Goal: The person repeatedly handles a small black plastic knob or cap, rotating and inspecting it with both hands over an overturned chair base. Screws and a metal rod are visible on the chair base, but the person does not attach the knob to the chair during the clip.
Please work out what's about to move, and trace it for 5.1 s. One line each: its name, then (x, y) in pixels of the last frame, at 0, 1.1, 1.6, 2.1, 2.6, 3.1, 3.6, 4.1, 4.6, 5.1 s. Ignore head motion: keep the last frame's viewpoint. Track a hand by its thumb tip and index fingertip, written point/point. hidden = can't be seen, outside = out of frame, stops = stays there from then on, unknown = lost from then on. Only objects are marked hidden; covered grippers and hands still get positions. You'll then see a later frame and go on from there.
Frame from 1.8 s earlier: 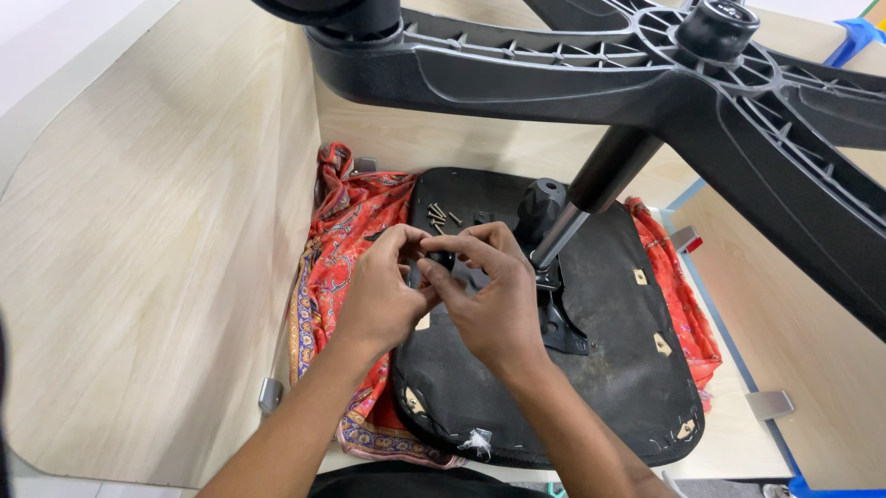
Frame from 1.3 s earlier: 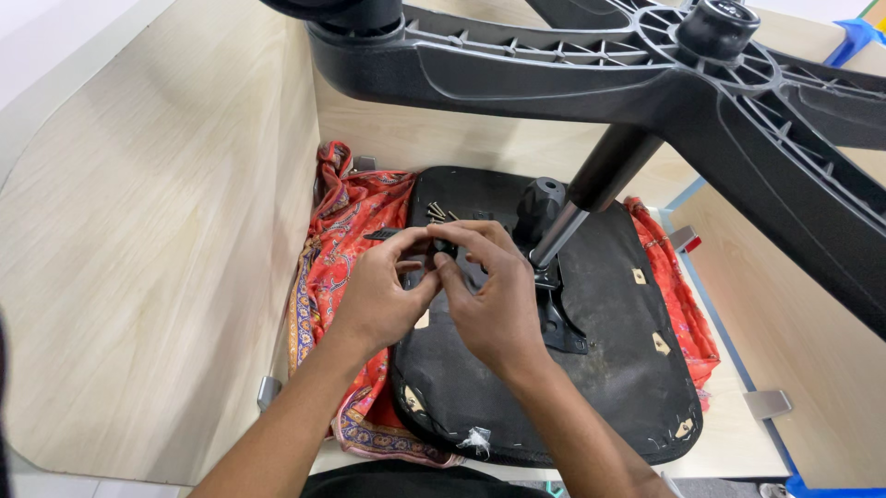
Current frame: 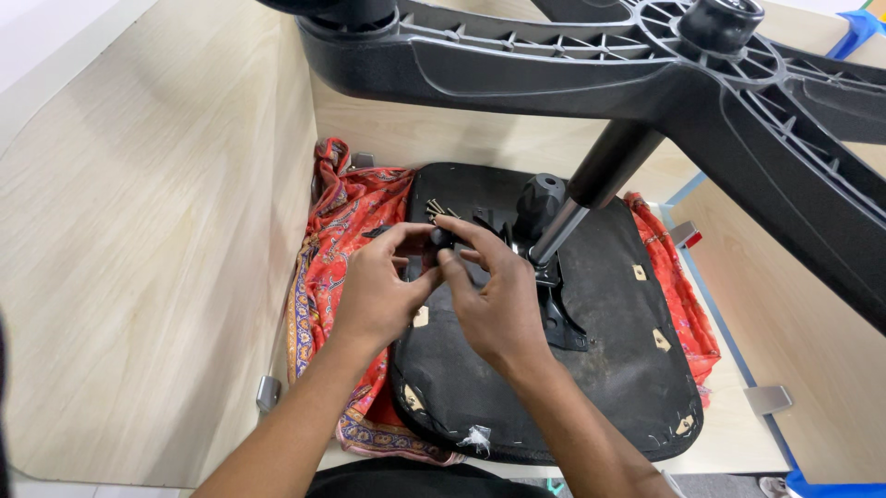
left hand: (441, 269)/(434, 230) (445, 266)/(441, 227) (444, 266)/(434, 230) (441, 272)/(427, 238) (447, 269)/(437, 227) (444, 271)/(441, 226) (447, 271)/(442, 224) (445, 261)/(443, 214) (446, 272)/(443, 232) (440, 279)/(428, 248)
right hand: (439, 254)/(440, 215) (440, 251)/(439, 209) (443, 249)/(443, 213) (428, 265)/(434, 234) (434, 258)/(434, 227) (435, 260)/(441, 218) (433, 258)/(433, 229) (438, 255)/(436, 220) (449, 249)/(449, 212) (427, 265)/(434, 230)

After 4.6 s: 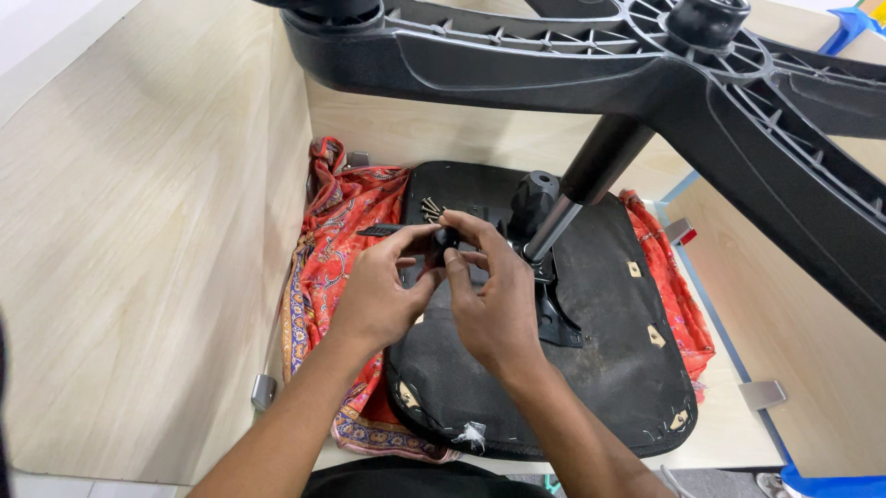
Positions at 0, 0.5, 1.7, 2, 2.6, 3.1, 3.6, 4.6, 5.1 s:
small black knob-shaped handle: (444, 239) (435, 251) (441, 245) (439, 241) (427, 253) (432, 256) (436, 244) (434, 245) (437, 252)
left hand: (443, 270)/(440, 231) (437, 277)/(425, 246) (435, 272)/(427, 237) (442, 268)/(438, 221) (425, 274)/(420, 242) (433, 268)/(427, 236) (445, 269)/(434, 229) (437, 269)/(421, 234) (434, 273)/(420, 239)
right hand: (445, 247)/(446, 210) (423, 263)/(430, 228) (430, 255)/(435, 221) (437, 254)/(438, 216) (415, 264)/(420, 229) (420, 266)/(424, 235) (430, 251)/(426, 217) (426, 249)/(423, 218) (423, 256)/(426, 231)

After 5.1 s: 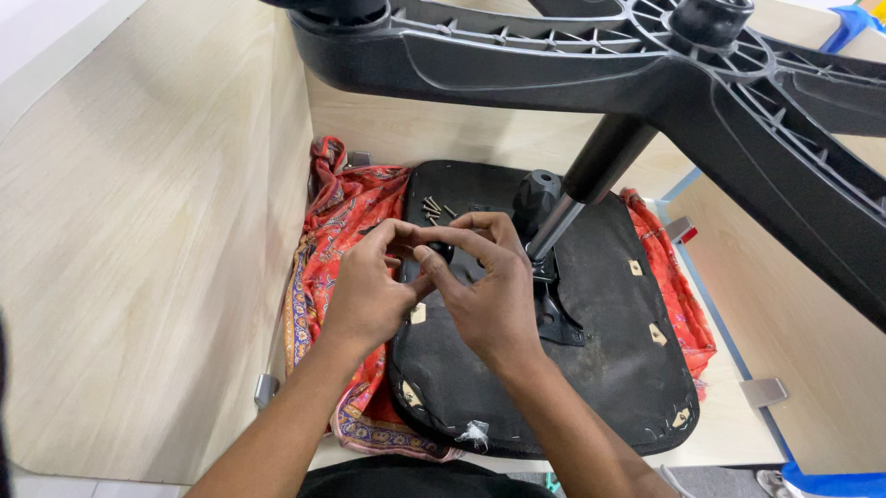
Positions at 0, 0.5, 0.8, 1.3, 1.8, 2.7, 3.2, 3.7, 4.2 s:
left hand: (435, 273)/(422, 239) (442, 267)/(431, 233) (436, 276)/(426, 246) (440, 269)/(430, 234) (449, 266)/(442, 229) (443, 269)/(433, 239) (435, 277)/(445, 232) (442, 272)/(431, 234) (437, 272)/(425, 235)
right hand: (425, 257)/(428, 231) (429, 261)/(430, 232) (426, 257)/(429, 228) (428, 264)/(432, 231) (441, 251)/(438, 214) (445, 250)/(438, 218) (415, 262)/(412, 229) (429, 260)/(433, 231) (426, 263)/(430, 233)

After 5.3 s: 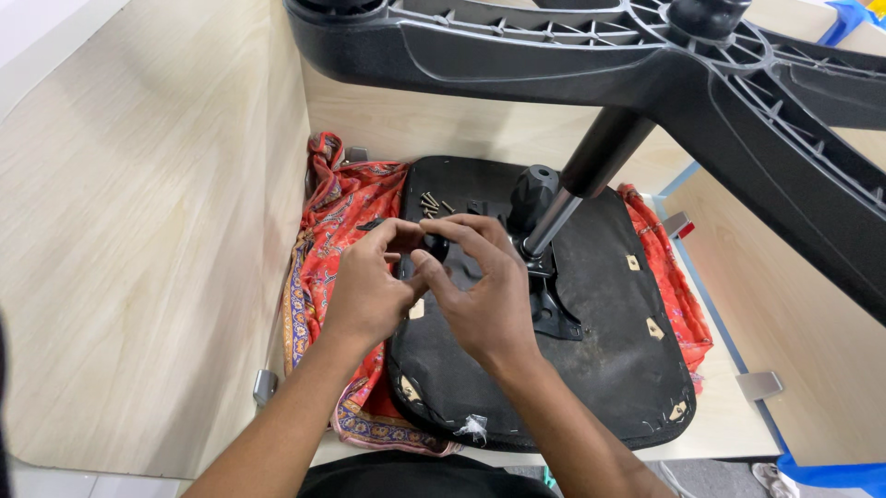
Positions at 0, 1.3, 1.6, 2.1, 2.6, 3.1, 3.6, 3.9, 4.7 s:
left hand: (434, 273)/(423, 242) (435, 265)/(430, 224) (439, 264)/(433, 222) (438, 263)/(437, 222) (438, 262)/(434, 223) (434, 269)/(424, 234) (433, 273)/(424, 240) (435, 264)/(433, 221) (438, 266)/(428, 230)

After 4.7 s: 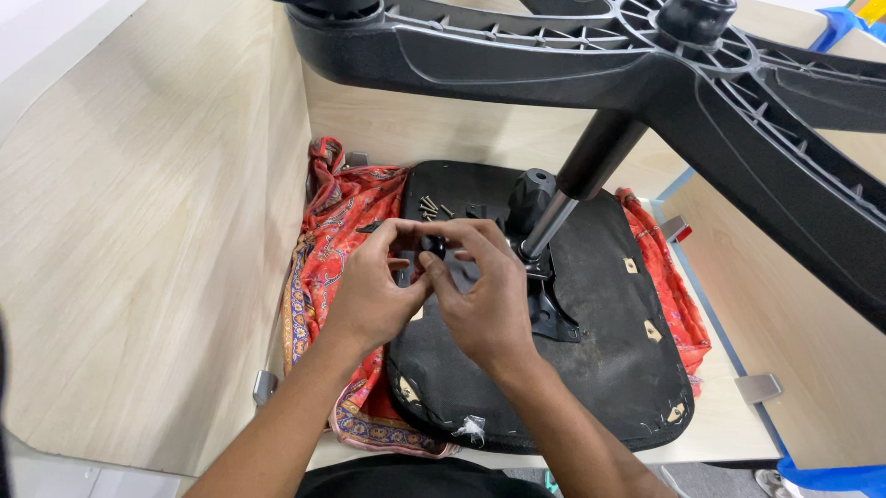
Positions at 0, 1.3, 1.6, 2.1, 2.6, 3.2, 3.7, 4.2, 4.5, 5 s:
right hand: (427, 259)/(424, 228) (425, 260)/(430, 234) (429, 246)/(429, 213) (421, 251)/(423, 223) (419, 254)/(426, 223) (424, 248)/(422, 213) (430, 239)/(430, 204) (433, 246)/(426, 212) (426, 246)/(427, 207) (435, 243)/(432, 209)

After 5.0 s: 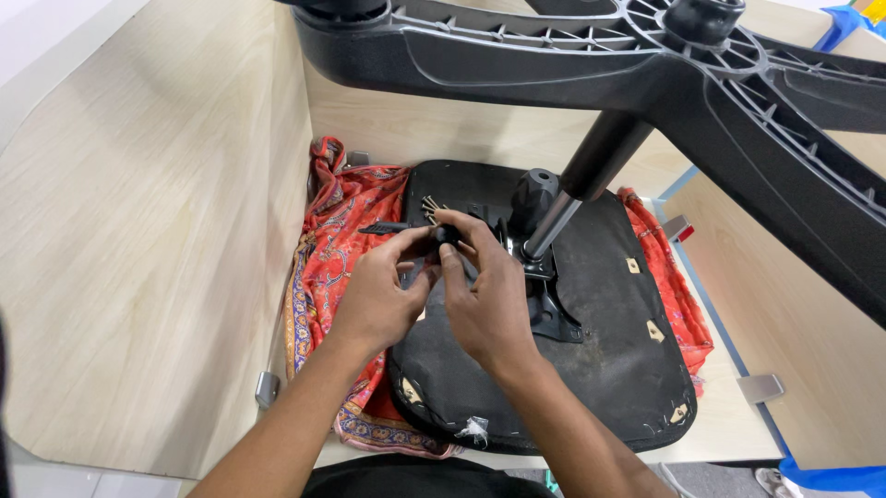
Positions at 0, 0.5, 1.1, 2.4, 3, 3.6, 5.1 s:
small black knob-shaped handle: (444, 237) (433, 240) (434, 254) (439, 241) (440, 240) (437, 249) (444, 243)
right hand: (439, 244)/(436, 210) (424, 252)/(425, 214) (424, 266)/(428, 234) (433, 251)/(433, 214) (430, 246)/(430, 211) (429, 259)/(431, 232) (439, 256)/(433, 216)

